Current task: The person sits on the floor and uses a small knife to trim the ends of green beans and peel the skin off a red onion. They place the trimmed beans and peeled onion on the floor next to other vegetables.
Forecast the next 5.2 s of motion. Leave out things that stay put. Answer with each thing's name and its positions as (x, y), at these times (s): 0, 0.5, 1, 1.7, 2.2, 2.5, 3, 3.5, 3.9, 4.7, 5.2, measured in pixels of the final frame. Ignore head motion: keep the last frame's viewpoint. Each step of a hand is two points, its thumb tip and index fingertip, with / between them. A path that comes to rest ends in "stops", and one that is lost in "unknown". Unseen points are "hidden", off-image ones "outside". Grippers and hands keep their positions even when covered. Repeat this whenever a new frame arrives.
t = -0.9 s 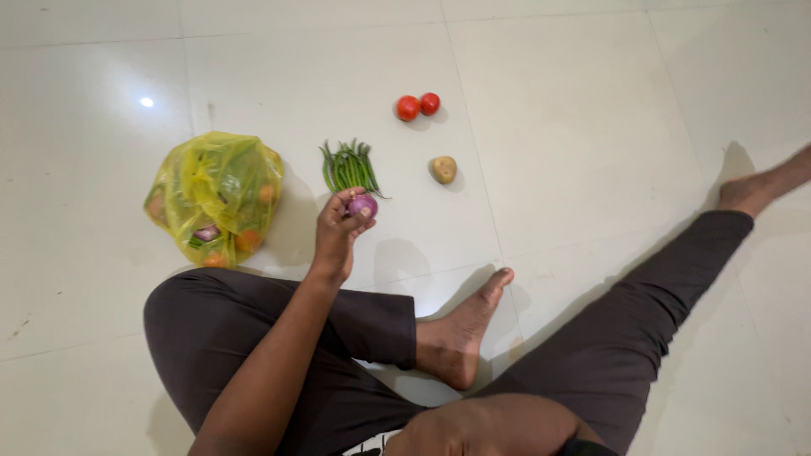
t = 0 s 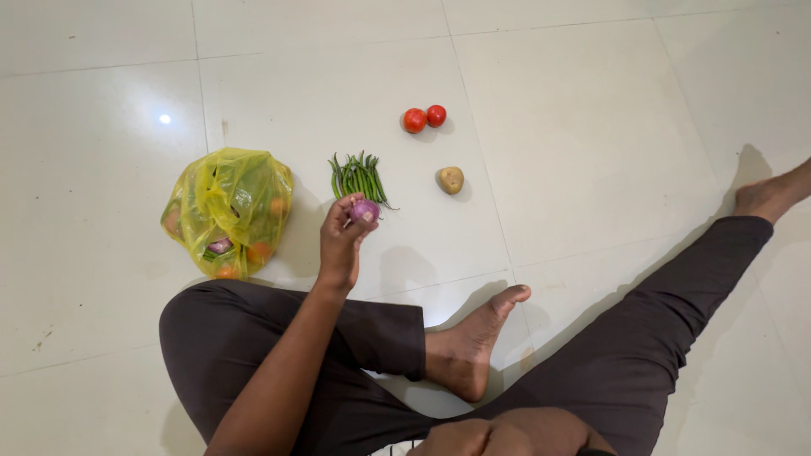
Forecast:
red onion: (365, 213) (330, 174) (353, 162) (349, 123) (339, 121) (332, 117) (332, 117) (332, 117) (332, 123) (329, 129) (329, 129)
bunch of green beans: (357, 179) (357, 179) (357, 179) (357, 179) (357, 179) (357, 179) (340, 179) (347, 193) stops
yellow plastic bag of vegetables: (229, 212) (229, 212) (229, 212) (229, 212) (229, 212) (229, 212) (229, 212) (229, 212) (229, 212) (229, 194) (241, 202)
small black cloth: hidden hidden hidden hidden hidden hidden hidden hidden hidden (365, 334) (375, 256)
left hand: (367, 215)/(359, 197) (346, 180)/(329, 165) (366, 173)/(353, 151) (358, 143)/(344, 104) (341, 139)/(336, 105) (340, 145)/(307, 118) (358, 180)/(337, 155) (342, 136)/(319, 107) (339, 137)/(336, 109) (246, 218)/(241, 227) (246, 218)/(242, 203)
right hand: (801, 156)/(791, 141) (798, 161)/(781, 141) (369, 322)/(356, 322) (375, 325)/(364, 318) (373, 320)/(361, 314) (372, 317)/(365, 313) (371, 320)/(364, 314) (373, 321)/(363, 314) (374, 316)/(363, 310) (370, 314)/(368, 311) (382, 255)/(369, 255)

